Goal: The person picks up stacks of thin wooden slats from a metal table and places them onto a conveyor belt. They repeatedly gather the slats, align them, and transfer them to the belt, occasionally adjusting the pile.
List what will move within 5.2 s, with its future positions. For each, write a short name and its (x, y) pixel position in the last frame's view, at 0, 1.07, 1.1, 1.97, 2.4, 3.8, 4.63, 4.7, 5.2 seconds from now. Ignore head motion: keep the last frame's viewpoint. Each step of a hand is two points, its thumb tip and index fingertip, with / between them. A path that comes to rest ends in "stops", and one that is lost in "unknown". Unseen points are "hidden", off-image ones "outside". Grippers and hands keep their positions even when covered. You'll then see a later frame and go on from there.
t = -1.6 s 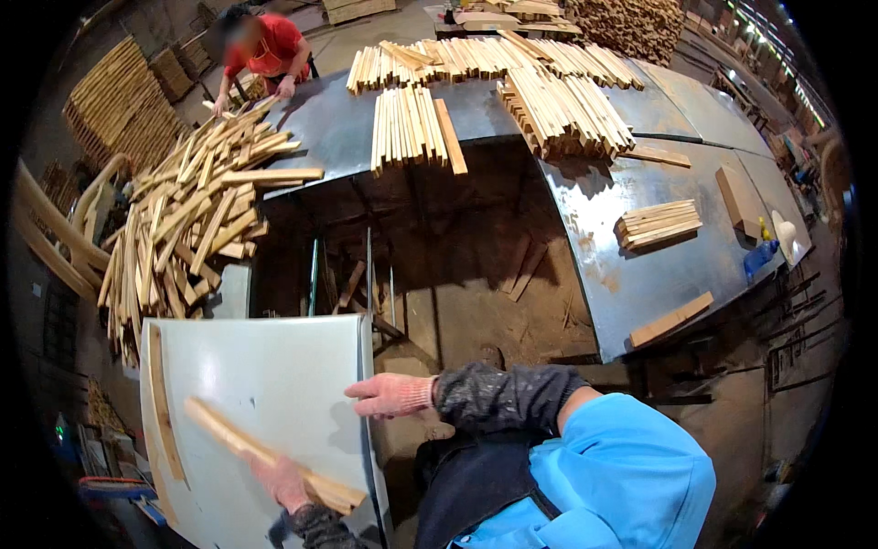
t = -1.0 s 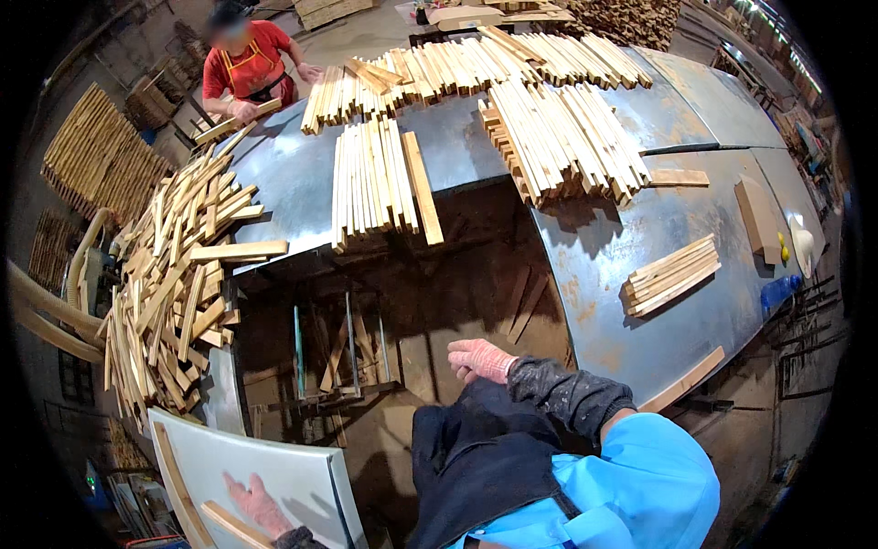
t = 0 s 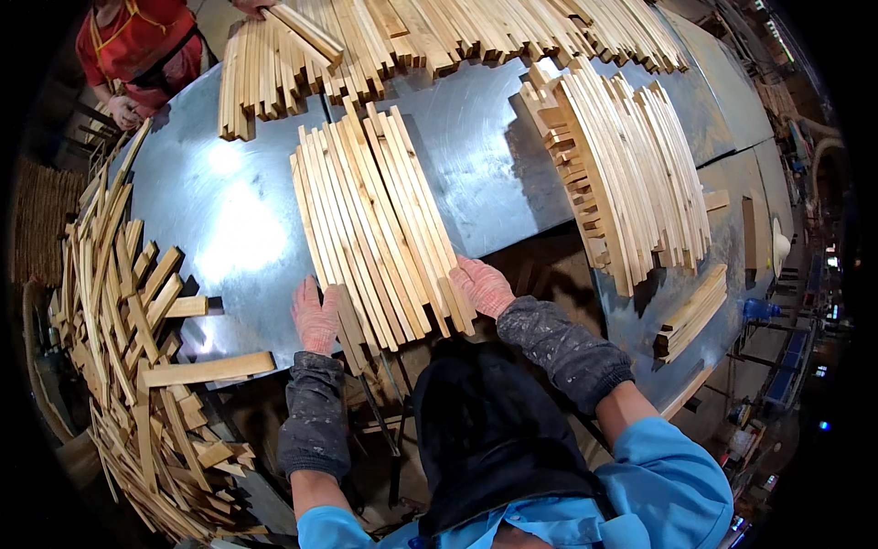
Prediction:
large bundle of wooden slats: (380, 229) (450, 313) (456, 321) outside outside outside outside outside outside
left hand: (332, 288)/(307, 277) (433, 359)/(394, 330) (439, 366)/(400, 337) outside outside outside stops
right hand: (454, 273)/(458, 258) (488, 326)/(493, 288) (493, 333)/(498, 293) outside/(423, 545) outside outside outside outside outside

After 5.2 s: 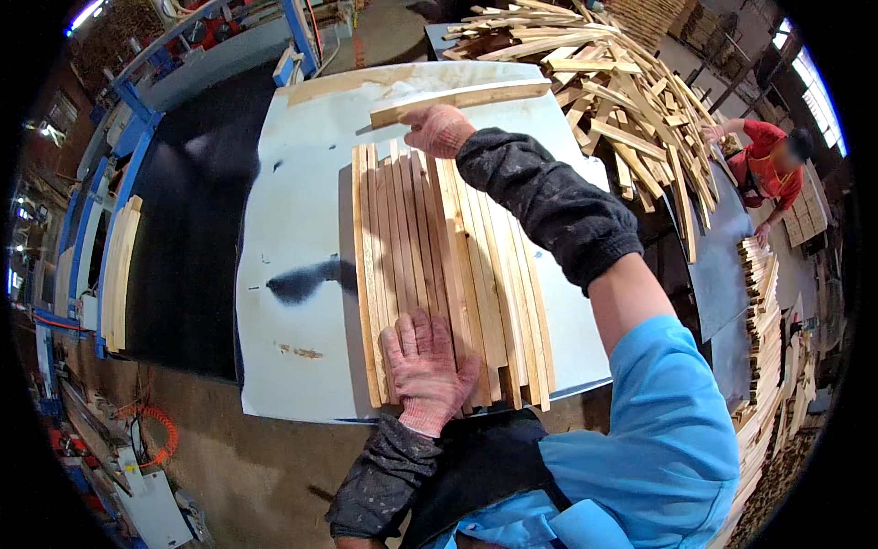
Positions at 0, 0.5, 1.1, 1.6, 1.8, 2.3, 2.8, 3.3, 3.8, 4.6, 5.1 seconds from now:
large bundle of wooden slats: (453, 274) (452, 276) (453, 276) (448, 283) (448, 283) (448, 283) (448, 283) (448, 283) (448, 283) (434, 279) (269, 289)
few long wooden slats: hidden hidden (448, 295) (448, 295) (448, 295) (454, 291) (502, 297) (584, 238) hidden hidden hidden
left hand: (472, 360)/(435, 315) (471, 354)/(434, 317) (469, 356)/(432, 316) (372, 408)/(362, 393) (385, 434)/(383, 430) (413, 419)/(420, 420) (407, 426)/(416, 433) (405, 419)/(426, 416) (415, 451)/(426, 440) (401, 351)/(359, 310) (257, 350)/(237, 307)
right hand: (408, 142)/(403, 122) (408, 160)/(409, 149) (411, 150)/(417, 126) (506, 364)/(503, 325) (492, 431)/(497, 409) (453, 419)/(470, 389) (505, 466)/(516, 422) (602, 377)/(583, 345) (539, 210)/(542, 189) (495, 283)/(508, 276) (325, 304)/(351, 289)

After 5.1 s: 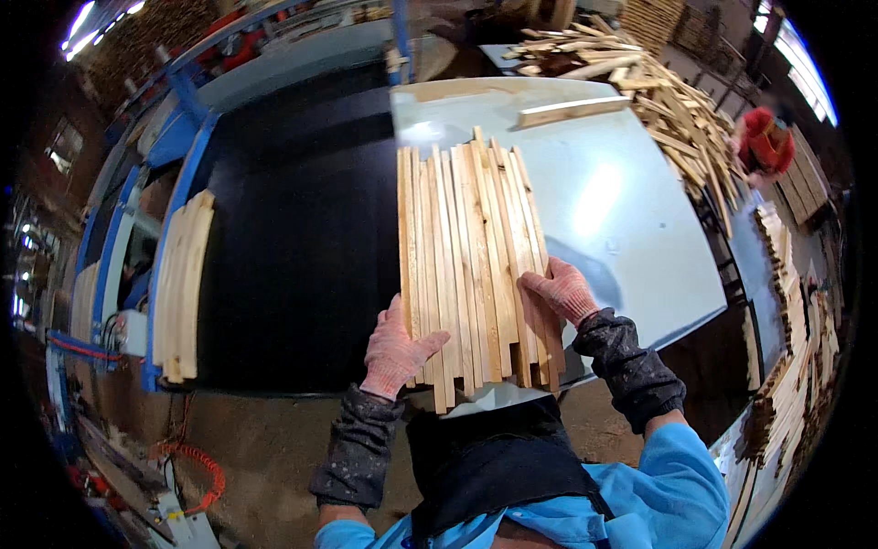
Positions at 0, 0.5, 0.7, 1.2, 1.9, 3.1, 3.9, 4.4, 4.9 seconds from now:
large bundle of wooden slats: (473, 265) (270, 272) (226, 276) (232, 292) stops
left hand: (444, 340)/(401, 298) (260, 328)/(230, 307) (231, 331)/(204, 321) (251, 390)/(234, 383) (492, 497)/(495, 496) outside/(425, 542) (399, 543)/(401, 531) (390, 548)/(403, 543) (403, 545)/(413, 531)
right hand: (525, 277)/(535, 265) (308, 290)/(336, 276) (261, 295)/(287, 283) (311, 271)/(314, 253) (337, 335)/(327, 316) (424, 544)/outside outside outside outside

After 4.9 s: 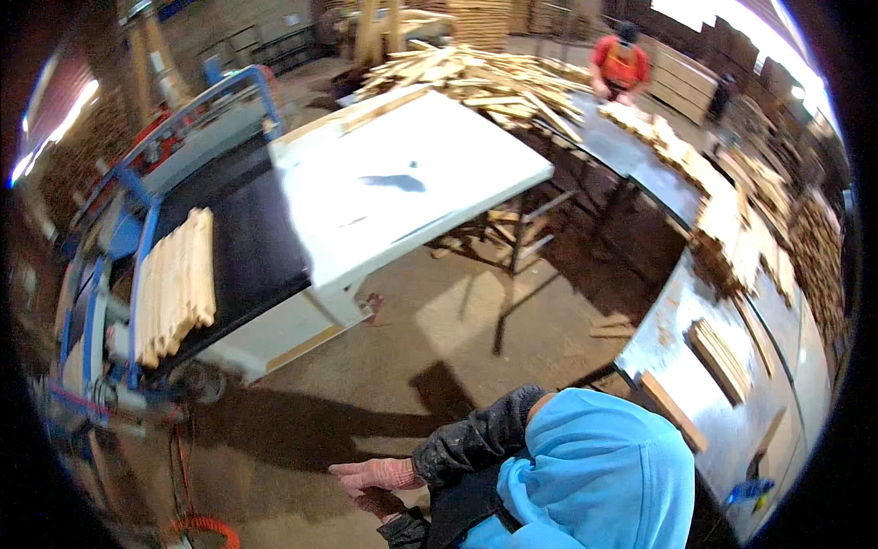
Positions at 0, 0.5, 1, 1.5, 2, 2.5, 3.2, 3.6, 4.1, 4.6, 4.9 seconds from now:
left hand: (359, 481)/(364, 465) (395, 389)/(401, 394) (493, 263)/(491, 272) (568, 226)/(576, 237) (586, 194)/(592, 207) (626, 173)/(625, 182) (636, 163)/(632, 168) (645, 165)/(642, 168) (662, 152)/(657, 152) (666, 159)/(658, 155) (666, 160)/(659, 158)
right hand: (345, 480)/(337, 477) (394, 380)/(380, 377) (515, 246)/(499, 246) (591, 223)/(583, 220) (601, 191)/(596, 188) (634, 186)/(632, 178) (644, 154)/(638, 155) (641, 170)/(636, 171) (668, 159)/(673, 165) (669, 171)/(674, 174) (671, 176)/(672, 178)

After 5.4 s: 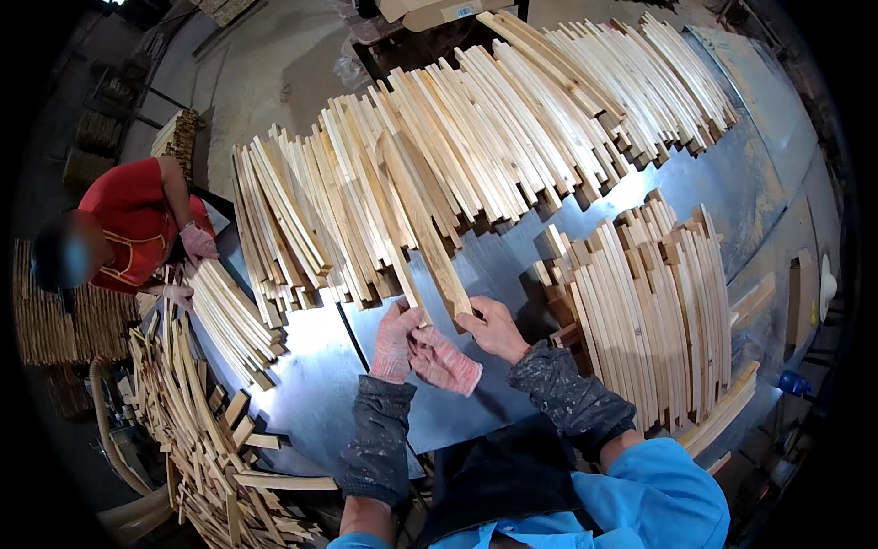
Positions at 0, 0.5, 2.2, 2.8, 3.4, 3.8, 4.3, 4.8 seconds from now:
narrow wooden slat: (388, 240) (417, 389) (556, 494) (496, 515) outside outside outside outside
wide wooden slat: (427, 231) (456, 345) (565, 489) (507, 514) (382, 520) hidden hidden hidden
loose pink work glove: (444, 362) (464, 469) (557, 529) (545, 539) outside outside outside outside
left hand: (416, 309)/(419, 300) (441, 435)/(448, 407) (566, 508)/(558, 492) (540, 522)/(526, 508) outside outside outside outside
right hand: (460, 317)/(462, 314) (487, 431)/(483, 425) (568, 520)/(574, 518) (549, 530)/(553, 527) (481, 529)/(474, 522) outside (564, 452)/(561, 444) (554, 479)/(550, 471)

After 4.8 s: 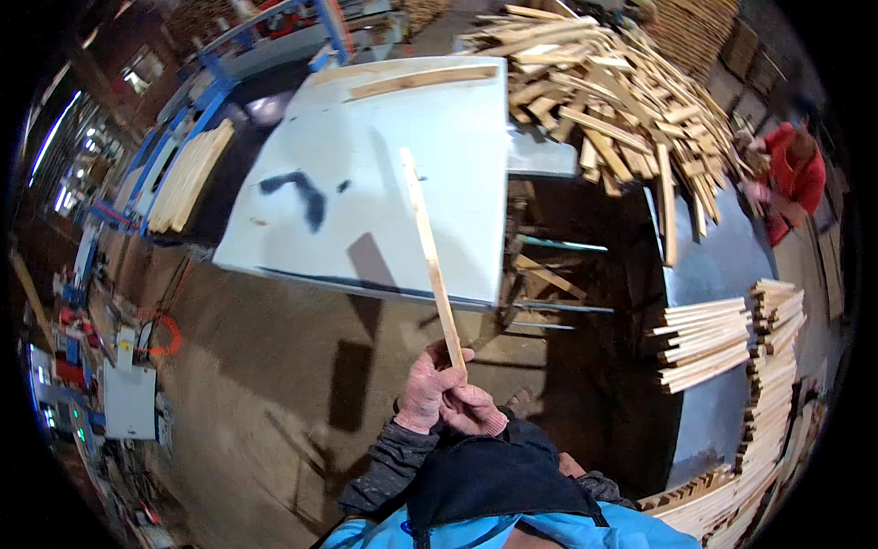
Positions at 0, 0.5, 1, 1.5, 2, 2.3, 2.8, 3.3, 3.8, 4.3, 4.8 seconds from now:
narrow wooden slat: (432, 261) (230, 318) (186, 260) (179, 256) (180, 203) (172, 204) (164, 208) (177, 201) stops
black smartphone: hidden hidden hidden hidden hidden (293, 382) (208, 274) (254, 263) (261, 274) (248, 297) hidden
loose pink work glove: (473, 412) (300, 413) (231, 334) (223, 338) (211, 277) (194, 277) (177, 275) (189, 273) (212, 342) (212, 330) (230, 256)
left hand: (459, 372)/(457, 350) (275, 379)/(288, 368) (225, 309)/(230, 301) (211, 299)/(215, 299) (195, 247)/(197, 249) (184, 244)/(187, 246) (174, 243)/(174, 250) (179, 241)/(176, 240) (206, 313)/(206, 310) (216, 304)/(218, 298) (209, 216)/(219, 202)
right hand: (545, 458)/(546, 452) (413, 413)/(416, 405) (292, 350)/(294, 344) (324, 297)/(328, 287) (387, 420)/(399, 414) (297, 385)/(307, 380) (191, 296)/(214, 271) (252, 256)/(268, 245) (260, 271)/(273, 257) (252, 302)/(254, 285) (292, 465)/(312, 465)

